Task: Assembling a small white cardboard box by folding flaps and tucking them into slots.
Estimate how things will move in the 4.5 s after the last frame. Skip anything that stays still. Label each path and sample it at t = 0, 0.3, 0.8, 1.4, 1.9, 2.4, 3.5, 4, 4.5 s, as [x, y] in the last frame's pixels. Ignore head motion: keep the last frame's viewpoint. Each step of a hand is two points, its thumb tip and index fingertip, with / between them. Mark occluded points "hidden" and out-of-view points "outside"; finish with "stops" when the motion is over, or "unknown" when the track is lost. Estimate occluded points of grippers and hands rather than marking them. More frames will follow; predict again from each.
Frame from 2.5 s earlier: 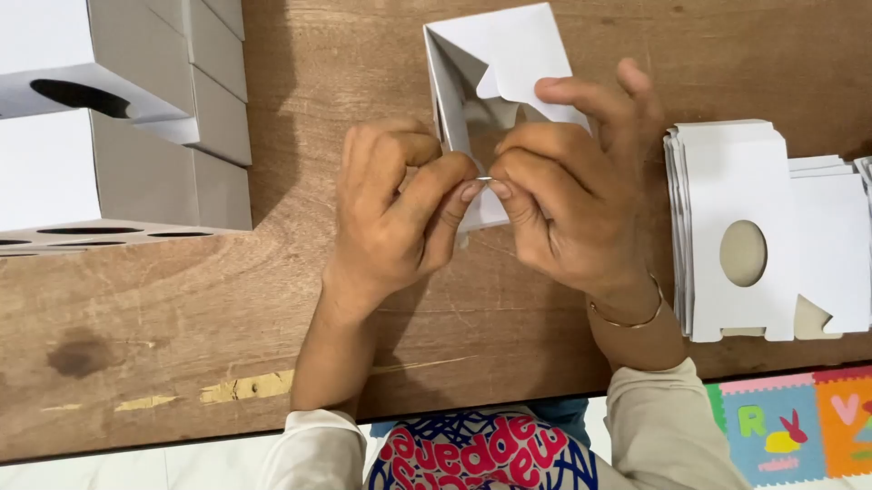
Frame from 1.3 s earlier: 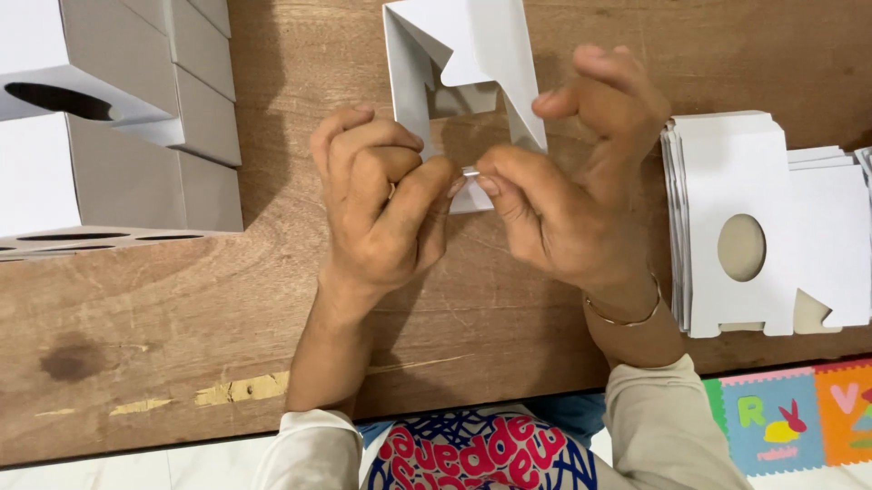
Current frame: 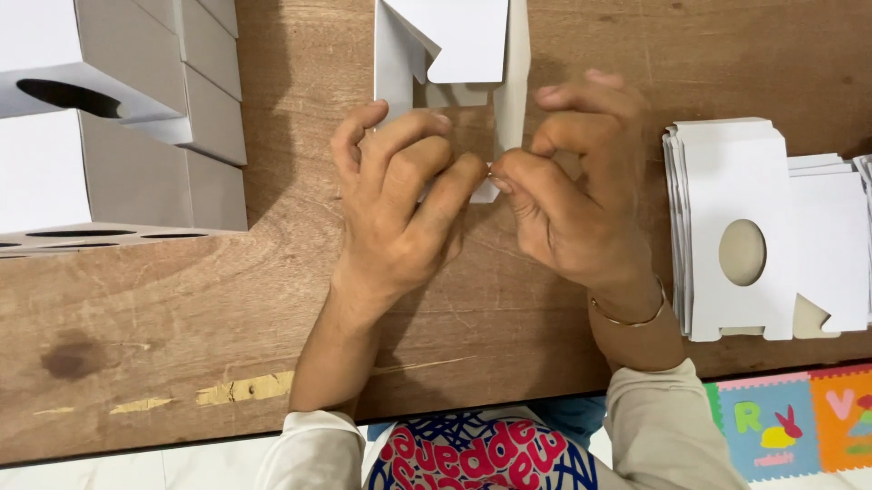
white cardboard box: [452, 84] [481, 90] [487, 89] [487, 85] [508, 93] [503, 92] [508, 116] [520, 118] [519, 122]
left hand: [471, 162]/[475, 162] [442, 150]/[426, 144] [424, 156]/[422, 154] [425, 166]/[423, 160] [525, 210]/[449, 97] [511, 201]/[424, 94] [492, 220]/[434, 126] [477, 205]/[481, 177] [478, 205]/[472, 186]
right hand: [500, 169]/[504, 168] [543, 152]/[539, 157] [555, 150]/[548, 149] [553, 156]/[551, 154] [536, 154]/[533, 151] [502, 207]/[525, 183] [508, 218]/[519, 178] [498, 193]/[525, 178] [492, 197]/[523, 177]

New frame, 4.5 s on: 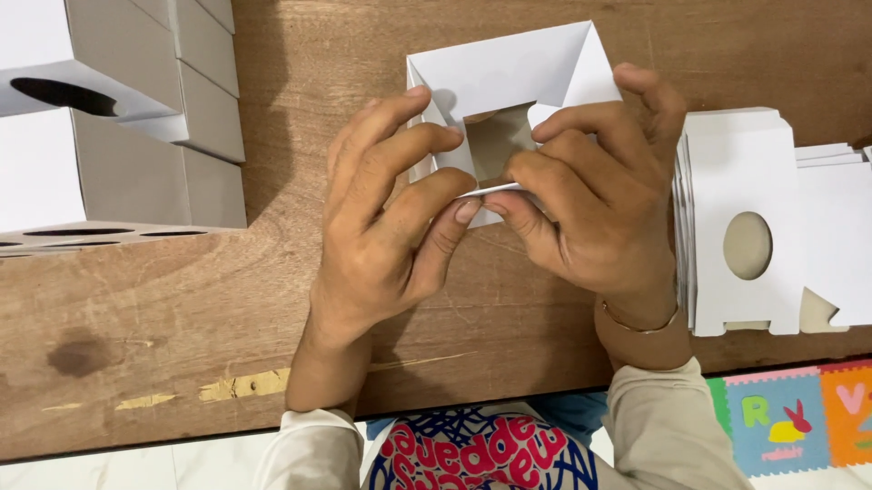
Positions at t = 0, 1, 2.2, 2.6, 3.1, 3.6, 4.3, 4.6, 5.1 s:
white cardboard box: [512, 117] [511, 111] [509, 112] [507, 111] [503, 112] [484, 109] [473, 104] [464, 107] [452, 103]
left hand: [471, 201]/[466, 182] [459, 201]/[459, 192] [457, 195]/[466, 195] [460, 191]/[467, 197] [459, 194]/[472, 204] [453, 182]/[465, 194] [455, 183]/[463, 194] [458, 182]/[474, 190] [469, 174]/[472, 184]
right hand: [486, 193]/[519, 173] [490, 190]/[511, 181] [505, 175]/[503, 196] [513, 179]/[506, 199] [512, 175]/[518, 209] [501, 181]/[507, 194] [502, 181]/[501, 196] [502, 182]/[504, 187] [501, 172]/[508, 181]

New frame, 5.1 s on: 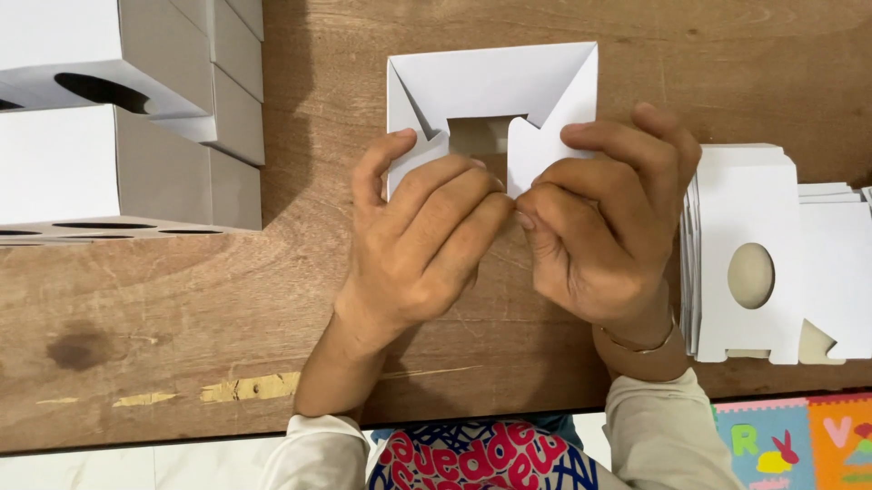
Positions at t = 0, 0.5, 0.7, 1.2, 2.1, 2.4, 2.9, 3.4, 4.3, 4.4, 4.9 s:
white cardboard box: [490, 128] [486, 129] [476, 136] [473, 131] [461, 124] [458, 118] [462, 125] [469, 133] [465, 124] [467, 126] [473, 130]
left hand: [503, 196]/[502, 206] [497, 186]/[497, 195] [477, 185]/[492, 188] [471, 185]/[485, 189] [498, 185]/[495, 193] [477, 180]/[493, 181] [489, 188]/[503, 198] [495, 194]/[505, 195] [490, 201]/[504, 203] [489, 196]/[503, 198] [489, 194]/[504, 192]
right hand: [533, 196]/[537, 204] [527, 189]/[527, 193] [523, 185]/[526, 187] [528, 185]/[529, 192] [524, 186]/[525, 193] [538, 188]/[536, 186] [533, 192]/[529, 196] stops

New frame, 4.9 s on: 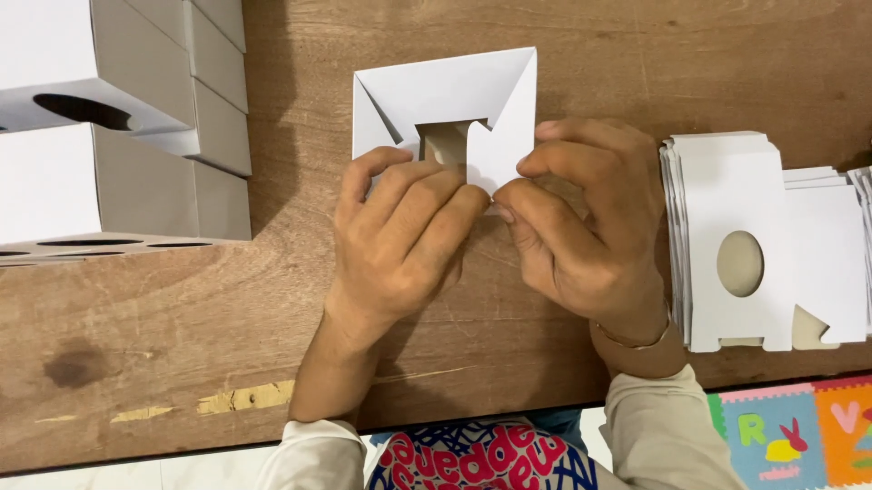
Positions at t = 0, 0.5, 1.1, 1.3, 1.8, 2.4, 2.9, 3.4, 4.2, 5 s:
white cardboard box: [444, 131] [445, 134] [472, 136] [473, 134] [477, 135] [488, 131] [500, 130] [507, 131] [517, 128] [524, 137]
left hand: [463, 194]/[478, 191] [468, 192]/[480, 193] [482, 200]/[476, 192] [462, 194]/[469, 192] [456, 199]/[471, 198] [458, 195]/[473, 197] [449, 198]/[470, 193] [445, 187]/[462, 186] [460, 193]/[464, 193] [462, 186]/[470, 187]
right hand: [504, 199]/[504, 192] [502, 191]/[506, 192] [508, 189]/[512, 195] [517, 181]/[516, 195] [507, 192]/[511, 198] [505, 189]/[509, 198] [510, 188]/[509, 197] [510, 182]/[513, 192] [508, 184]/[513, 196] [502, 189]/[509, 200]

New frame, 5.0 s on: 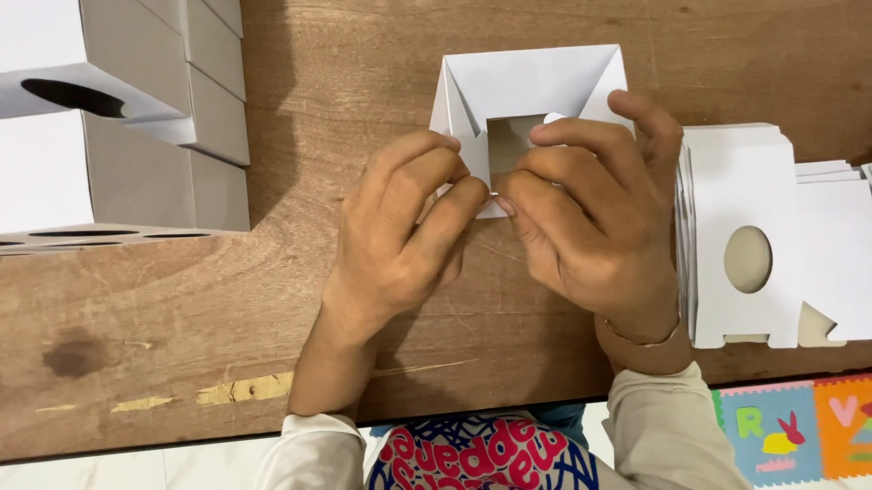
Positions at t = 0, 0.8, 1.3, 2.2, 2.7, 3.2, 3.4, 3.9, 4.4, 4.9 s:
white cardboard box: [531, 128] [534, 127] [532, 121] [500, 107] [500, 102] [487, 102] [497, 101] [479, 88] [464, 87] [428, 103]
left hand: [466, 178]/[474, 179] [464, 181]/[472, 179] [460, 182]/[468, 180] [423, 171]/[432, 172] [427, 170]/[423, 170] [419, 174]/[411, 168] [419, 170]/[411, 168] [381, 161]/[387, 169] [424, 147]/[415, 145] [469, 155]/[483, 175]
right hand: [508, 182]/[514, 193] [510, 180]/[518, 189] [511, 177]/[520, 190] [548, 159]/[541, 177] [557, 153]/[544, 172] [555, 166]/[555, 161] [561, 154]/[558, 161] [567, 153]/[563, 160] [559, 146]/[549, 159] [517, 163]/[509, 163]

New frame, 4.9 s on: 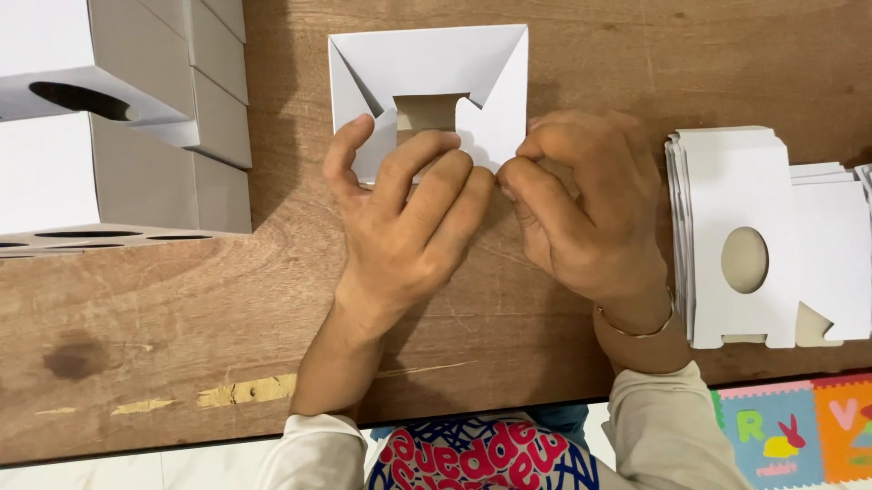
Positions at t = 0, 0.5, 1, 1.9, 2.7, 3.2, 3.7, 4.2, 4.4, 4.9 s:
white cardboard box: [429, 106] [462, 102] [502, 84] [467, 179] [507, 153] [488, 160] [509, 163] [502, 160] [494, 150] [519, 125]
left hand: [470, 157]/[484, 176] [461, 172]/[448, 171] [418, 161]/[406, 154] [430, 198]/[406, 134] [520, 241]/[499, 155] [506, 222]/[455, 106] [531, 270]/[469, 103] [522, 225]/[454, 95] [503, 213]/[426, 92] [500, 229]/[406, 93]
right hand: [516, 164]/[509, 164] [563, 163]/[555, 177] [598, 151]/[597, 154] [550, 204]/[561, 210] [562, 138]/[582, 123] [539, 142]/[549, 148] [575, 130]/[584, 139] [554, 142]/[565, 144] [528, 161]/[585, 95] [553, 161]/[607, 21]

